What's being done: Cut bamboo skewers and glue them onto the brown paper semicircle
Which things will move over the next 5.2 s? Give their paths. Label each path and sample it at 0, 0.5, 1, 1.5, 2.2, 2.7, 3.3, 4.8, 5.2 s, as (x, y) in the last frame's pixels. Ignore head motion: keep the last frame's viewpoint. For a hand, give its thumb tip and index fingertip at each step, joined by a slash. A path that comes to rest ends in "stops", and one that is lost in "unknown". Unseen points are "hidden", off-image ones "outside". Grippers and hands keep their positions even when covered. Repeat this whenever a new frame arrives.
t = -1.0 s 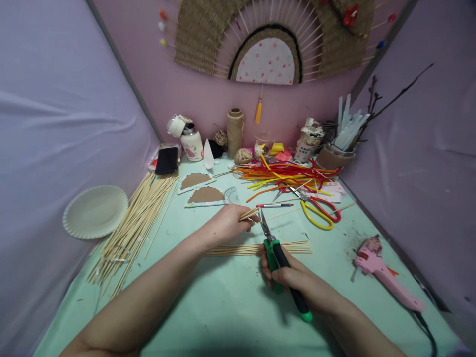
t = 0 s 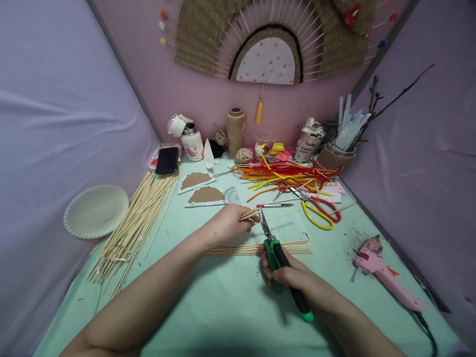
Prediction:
green and black pruning shears: (278, 259) (280, 260) (284, 246) (314, 236) (304, 240) (280, 261) stops
small bundle of bamboo skewers: (247, 215) (249, 219) (246, 217) (256, 237) (239, 206) (238, 204) (246, 214) (251, 216) (252, 217)
left hand: (248, 225)/(259, 224) (249, 226)/(257, 228) (241, 221)/(246, 227) (254, 241)/(253, 244) (242, 213)/(245, 215) (251, 213)/(252, 211) (253, 222)/(260, 221) stops
right hand: (274, 275)/(263, 255) (271, 271)/(265, 259) (279, 253)/(273, 243) (314, 241)/(300, 227) (311, 258)/(287, 233) (278, 280)/(262, 256) (277, 278)/(266, 259) (274, 275)/(265, 258) (273, 275)/(265, 258)

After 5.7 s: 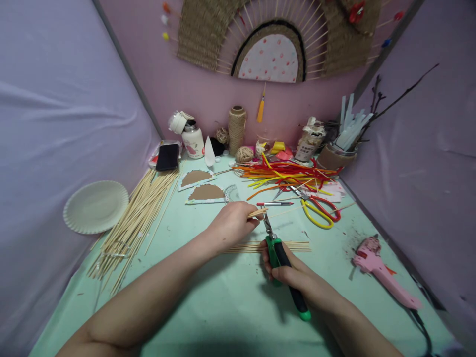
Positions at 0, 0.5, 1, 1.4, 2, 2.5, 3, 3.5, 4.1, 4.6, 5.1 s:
green and black pruning shears: (279, 258) (279, 258) (279, 258) (280, 260) (278, 261) (284, 240) (299, 229) (305, 231) (305, 226) (335, 229) (333, 230)
small bundle of bamboo skewers: (253, 214) (253, 214) (253, 214) (256, 218) (255, 223) (250, 215) (250, 211) (293, 280) (292, 269) (257, 227) (258, 234)
left hand: (255, 221)/(262, 222) (254, 220)/(262, 221) (254, 220)/(262, 222) (254, 222)/(257, 227) (251, 226)/(249, 231) (242, 216)/(247, 220) (246, 212)/(247, 214) (307, 287)/(296, 271) (304, 277)/(302, 270) (253, 230)/(252, 235) (251, 236)/(251, 239)
right hand: (274, 271)/(265, 255) (274, 271)/(267, 256) (274, 270)/(266, 255) (272, 269)/(266, 259) (270, 268)/(264, 257) (283, 248)/(273, 238) (305, 232)/(279, 212) (284, 243)/(288, 218) (286, 240)/(285, 221) (316, 235)/(314, 213) (314, 238)/(310, 213)

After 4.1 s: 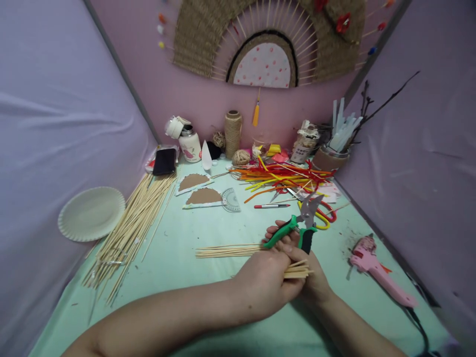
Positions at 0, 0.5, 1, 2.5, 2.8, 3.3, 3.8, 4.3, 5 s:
green and black pruning shears: (301, 228) (330, 230) (328, 232) (277, 257) stops
small bundle of bamboo skewers: (290, 271) (255, 230) (256, 237) (242, 209) (245, 213) (247, 214) (248, 214) (249, 214) (251, 221)
left hand: (302, 279)/(300, 272) (250, 233)/(250, 238) (249, 239)/(249, 242) (249, 218)/(255, 217) (250, 219)/(256, 220) (250, 220)/(256, 223) (251, 220)/(256, 224) (249, 221)/(253, 226) (246, 224)/(249, 230)
right hand: (283, 242)/(282, 224) (312, 237)/(310, 215) (310, 239)/(306, 214) (271, 270)/(259, 255) (270, 269)/(257, 253) (268, 270)/(260, 259) (268, 269)/(260, 261) (266, 269)/(260, 260) (269, 271)/(267, 266)

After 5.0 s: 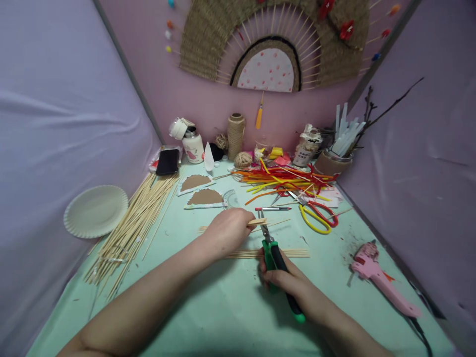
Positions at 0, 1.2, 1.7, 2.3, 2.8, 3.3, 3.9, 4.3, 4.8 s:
green and black pruning shears: (275, 261) (313, 238) (332, 239) (342, 245) (324, 244) (302, 244) (277, 261) stops
small bundle of bamboo skewers: (251, 223) (245, 229) (236, 213) (242, 218) (226, 201) (221, 196) (236, 208) (241, 212) (242, 213)
left hand: (246, 226)/(249, 232) (244, 231)/(241, 234) (232, 215)/(232, 219) (236, 222)/(238, 224) (230, 209)/(235, 210) (237, 206)/(235, 208) (249, 218)/(256, 214) (247, 223)/(259, 219) (250, 225)/(260, 222)
right hand: (268, 274)/(266, 268) (315, 249)/(297, 234) (335, 250)/(314, 233) (340, 259)/(317, 232) (330, 262)/(303, 235) (308, 265)/(280, 239) (275, 281)/(262, 258) (274, 280)/(262, 259) (273, 278)/(262, 257)

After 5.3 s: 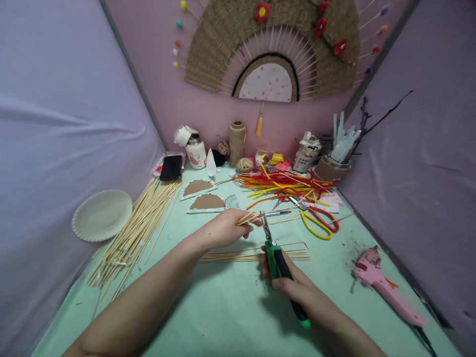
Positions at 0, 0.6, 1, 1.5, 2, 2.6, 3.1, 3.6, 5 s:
green and black pruning shears: (278, 265) (279, 265) (279, 265) (278, 264) (278, 265) (275, 274) (286, 249) (325, 244) (279, 266)
small bundle of bamboo skewers: (245, 219) (246, 218) (246, 218) (247, 219) (248, 220) (250, 235) (243, 225) (253, 238) (245, 217)
left hand: (250, 230)/(262, 227) (249, 230)/(261, 226) (247, 230)/(261, 226) (245, 231)/(262, 228) (245, 232)/(261, 229) (242, 236)/(246, 239) (235, 223)/(239, 227) (250, 242)/(248, 244) (253, 227)/(259, 226)
right hand: (273, 282)/(261, 259) (274, 282)/(261, 255) (274, 281)/(260, 254) (274, 281)/(261, 255) (272, 279)/(265, 266) (266, 282)/(260, 269) (283, 260)/(273, 248) (320, 252)/(313, 232) (275, 285)/(264, 263)

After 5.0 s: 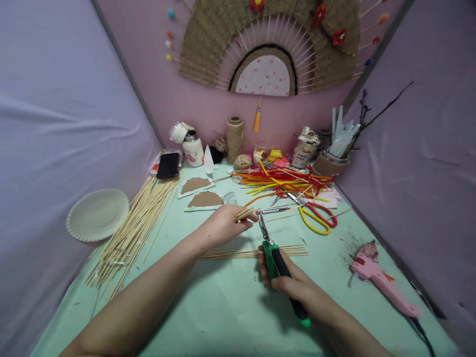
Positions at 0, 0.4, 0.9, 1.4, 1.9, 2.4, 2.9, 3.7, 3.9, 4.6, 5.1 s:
green and black pruning shears: (277, 263) (277, 264) (277, 263) (276, 263) (275, 263) (275, 266) (281, 249) (317, 240) (315, 239) (277, 263) (276, 264)
small bundle of bamboo skewers: (243, 214) (245, 217) (247, 218) (248, 218) (249, 220) (249, 230) (242, 224) (251, 241) (246, 227) (235, 208) (242, 217)
left hand: (250, 224)/(257, 223) (251, 226)/(258, 224) (251, 227)/(259, 225) (251, 226)/(260, 225) (250, 226)/(257, 228) (239, 232)/(243, 236) (235, 223)/(238, 227) (251, 245)/(248, 248) (247, 233)/(245, 237) (241, 216)/(251, 213) (243, 227)/(258, 222)
right hand: (273, 282)/(262, 260) (273, 283)/(261, 258) (273, 280)/(260, 256) (272, 279)/(260, 257) (271, 278)/(260, 257) (267, 276)/(259, 260) (274, 257)/(270, 246) (311, 248)/(303, 231) (310, 251)/(299, 232) (274, 284)/(260, 258) (273, 282)/(258, 254)

